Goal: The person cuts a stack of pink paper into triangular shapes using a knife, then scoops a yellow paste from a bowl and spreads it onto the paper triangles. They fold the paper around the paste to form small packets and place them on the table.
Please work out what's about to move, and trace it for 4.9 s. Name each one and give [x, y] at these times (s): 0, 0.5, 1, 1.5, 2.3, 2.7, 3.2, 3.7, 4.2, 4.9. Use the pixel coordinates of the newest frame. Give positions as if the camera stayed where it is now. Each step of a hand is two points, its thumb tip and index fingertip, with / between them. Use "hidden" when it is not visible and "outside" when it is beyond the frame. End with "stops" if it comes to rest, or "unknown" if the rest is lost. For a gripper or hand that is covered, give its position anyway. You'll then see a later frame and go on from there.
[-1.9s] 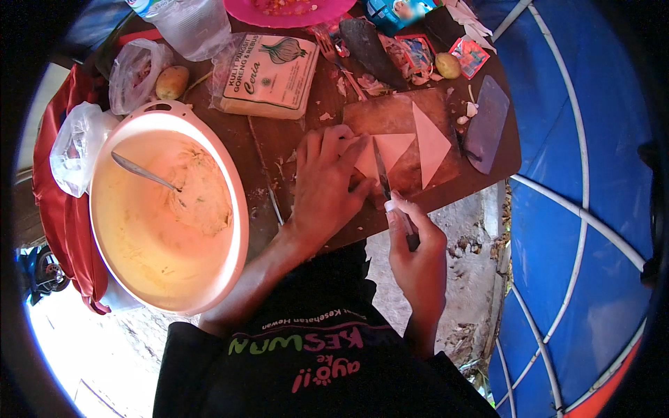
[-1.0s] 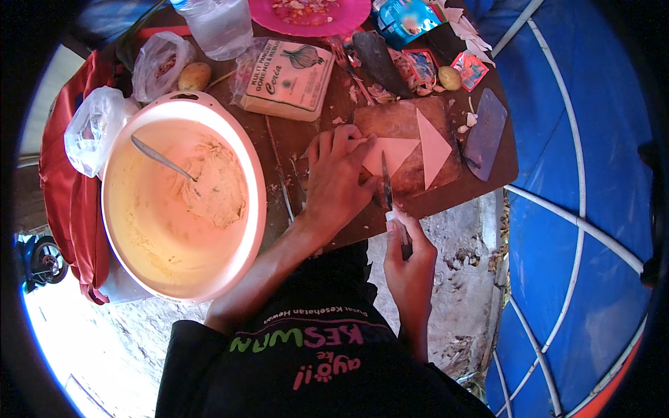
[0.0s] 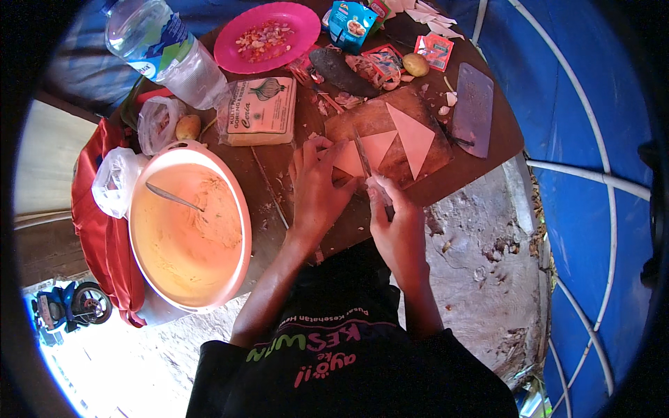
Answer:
knife with white and grey handle: [371, 180] [387, 181] [405, 165] [390, 109] [356, 99] stops
pink triangular wrapper: [348, 159] [341, 159] [342, 157] [317, 140] [331, 158] [327, 154] [328, 126] [338, 133] [335, 149] [354, 154]
pink triangular wrapper: hidden hidden hidden hidden hidden hidden hidden hidden [362, 142] [336, 130]
left hand: [354, 182]/[343, 144] [328, 166]/[317, 135] [325, 156]/[319, 135] [297, 143]/[287, 128] [307, 141]/[290, 131] [303, 140]/[287, 132] [323, 139]/[338, 135] [321, 143]/[345, 143] [330, 146]/[344, 141] [349, 150]/[361, 159]
right hand: [374, 194]/[375, 178] [391, 197]/[391, 181] [406, 183]/[413, 169] [405, 126]/[401, 105] [330, 144]/[325, 130] [349, 121]/[342, 117] [336, 157]/[338, 139] [330, 165]/[340, 147] [374, 139]/[372, 136] [372, 143]/[370, 135]

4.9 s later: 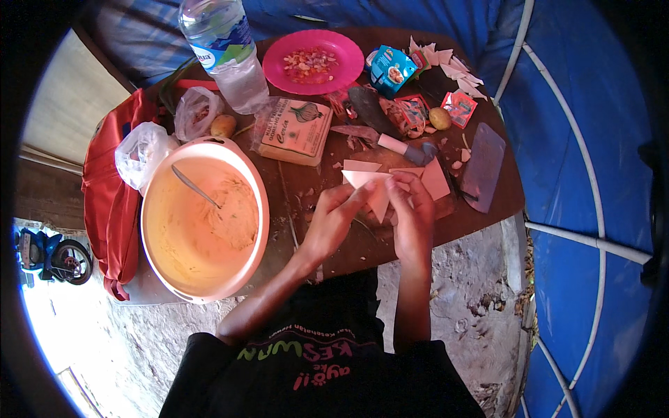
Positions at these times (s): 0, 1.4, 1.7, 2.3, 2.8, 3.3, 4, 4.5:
knife with white and grey handle: [384, 140] [292, 194] [302, 183] [309, 205] [286, 201] [323, 192] [279, 204] [285, 202]
large plastic bowl of yellow paste: [204, 219] [230, 215] [255, 235] [249, 238] [248, 236] [249, 235] [246, 238] [241, 238]
pink triangular wrapper: [372, 189] [169, 188] [183, 256] [190, 184] [193, 185] [191, 180] [199, 169] [188, 173]
left hand: [370, 185]/[377, 196] [164, 191]/[176, 173] [171, 249]/[185, 242] [175, 180]/[207, 171] [183, 183]/[206, 178] [174, 175]/[188, 168] [198, 176]/[211, 171] [176, 172]/[193, 169]
right hand: [391, 183]/[389, 175] [324, 196]/[323, 175] [333, 186]/[329, 165] [338, 206]/[330, 190] [311, 205]/[304, 191] [347, 203]/[337, 186] [295, 201]/[294, 189] [309, 204]/[305, 191]

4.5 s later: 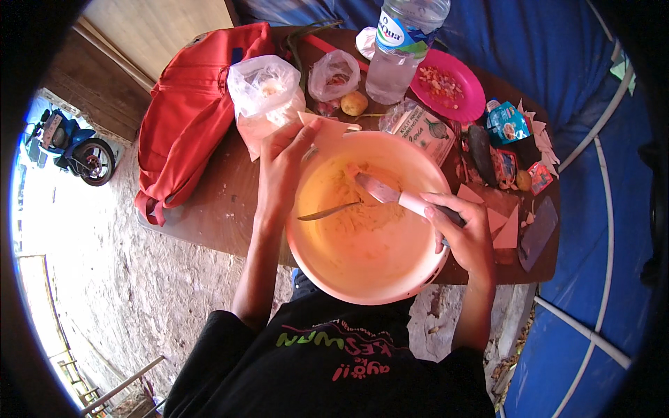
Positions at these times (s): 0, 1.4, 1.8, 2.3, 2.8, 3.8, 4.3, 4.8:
knife with white and grey handle: [406, 200] [446, 216] [434, 228] [464, 240] [438, 224] [451, 222] [458, 217] [461, 215]
pink triangular wrapper: [324, 130] [385, 174] [388, 172] [361, 144] [390, 174] [396, 188] [397, 181] [388, 166]
left hand: [314, 122]/[327, 127] [357, 145]/[381, 144] [357, 148]/[385, 147] [325, 124]/[355, 118] [363, 158]/[388, 156] [360, 169]/[398, 163] [364, 164]/[392, 162] [353, 171]/[375, 166]
right hand: [429, 211]/[423, 197] [468, 233]/[452, 221] [442, 251]/[453, 238] [464, 267]/[460, 256] [448, 246]/[450, 217] [462, 239]/[455, 211] [467, 236]/[461, 211] [460, 237]/[461, 211]

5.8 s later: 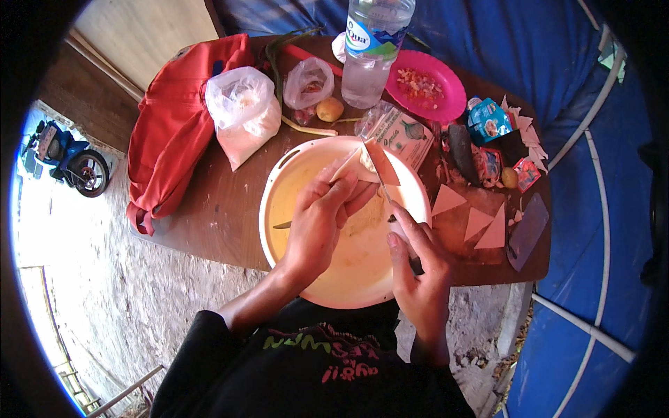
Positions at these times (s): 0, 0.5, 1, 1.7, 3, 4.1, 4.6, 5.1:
knife with white and grey handle: [394, 218] [387, 211] [380, 213] [419, 238] [419, 273] [425, 250] [458, 226] [437, 204]
pink triangular wrapper: [371, 164] [375, 163] [380, 165] [374, 172] [365, 159] [356, 159] [329, 168] [336, 174]
left hand: [351, 173]/[367, 154] [343, 171]/[369, 159] [339, 171]/[369, 169] [332, 160]/[374, 150] [319, 145]/[362, 131] [303, 150]/[345, 128] [282, 158]/[316, 134] [294, 159]/[319, 141]
right hand: [393, 239]/[396, 204] [387, 243]/[387, 209] [381, 249]/[381, 215] [426, 253]/[415, 230] [434, 282]/[419, 266] [424, 264]/[433, 237] [455, 244]/[466, 228] [433, 219]/[441, 205]

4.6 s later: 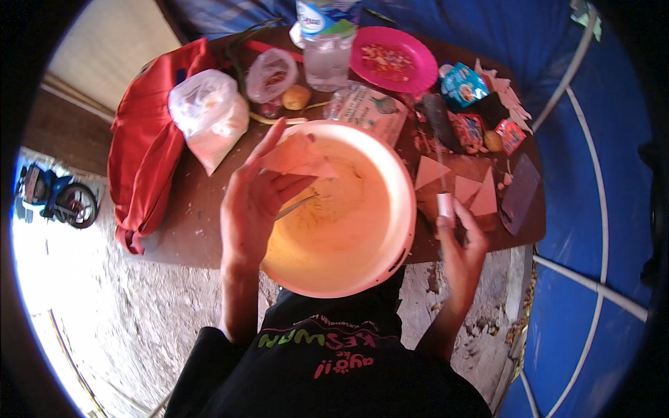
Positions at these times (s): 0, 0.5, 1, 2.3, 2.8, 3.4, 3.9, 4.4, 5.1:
knife with white and grey handle: [444, 196] [419, 177] [402, 146] stops
pink triangular wrapper: [298, 157] [307, 161] [320, 154] [369, 200] [363, 201] [375, 199] [379, 211] [371, 204] [375, 207]
left hand: [246, 155]/[281, 124] [260, 153]/[286, 130] [275, 141]/[301, 133] [353, 173]/[371, 171] [357, 181]/[372, 179] [363, 182]/[378, 175] [362, 194]/[385, 190] [372, 224]/[371, 198] [369, 217]/[371, 192]
right hand: [444, 216]/[453, 198] [418, 193]/[424, 178] [403, 148]/[408, 148] [372, 222]/[384, 196] [374, 204]/[379, 192] [375, 203]/[406, 167] [371, 230]/[385, 200] [377, 225]/[386, 204] [381, 222]/[390, 205]

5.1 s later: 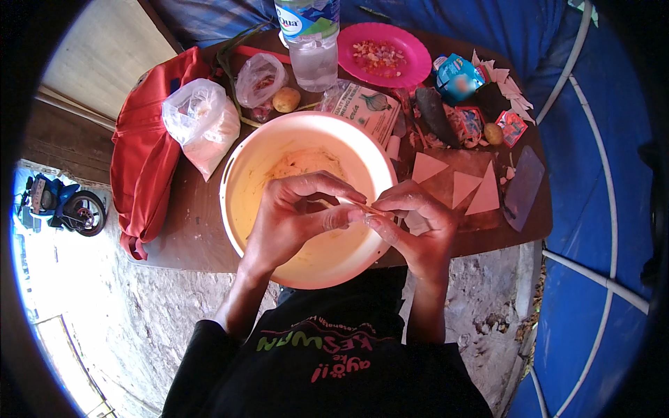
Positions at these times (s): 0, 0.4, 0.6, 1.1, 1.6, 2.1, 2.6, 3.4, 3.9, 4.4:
knife with white and grey handle: [394, 143] [394, 143] [394, 143] [394, 143] [394, 143] [394, 143] [394, 143] [394, 143] [396, 140] [428, 139]
large plastic bowl of yellow paste: [308, 200] [308, 200] [308, 200] [297, 204] [287, 208] [298, 202] [321, 191] stops
pink triangular wrapper: [361, 208] [353, 200] [351, 211] [514, 131] [495, 89] hidden hidden hidden hidden hidden
pink triangular wrapper: [426, 167] [426, 167] [426, 167] [426, 167] [426, 167] [426, 167] [426, 167] [419, 189] [245, 158] [250, 156]
left hand: [354, 219]/[356, 193] [351, 220]/[351, 202] [348, 230]/[343, 182] [229, 171]/[228, 164] [231, 178]/[236, 173] [230, 179]/[233, 170] [228, 178]/[215, 167] [290, 214]/[266, 157] [235, 167]/[242, 162] [225, 163]/[243, 156]
right hand: [368, 223]/[376, 206] [367, 221]/[373, 202] [360, 230]/[368, 194] [523, 135]/[522, 133] [499, 84]/[503, 89] [484, 92]/[487, 90] [432, 171]/[442, 160] [426, 196]/[427, 185] [396, 141]/[412, 145] [422, 143]/[426, 140]

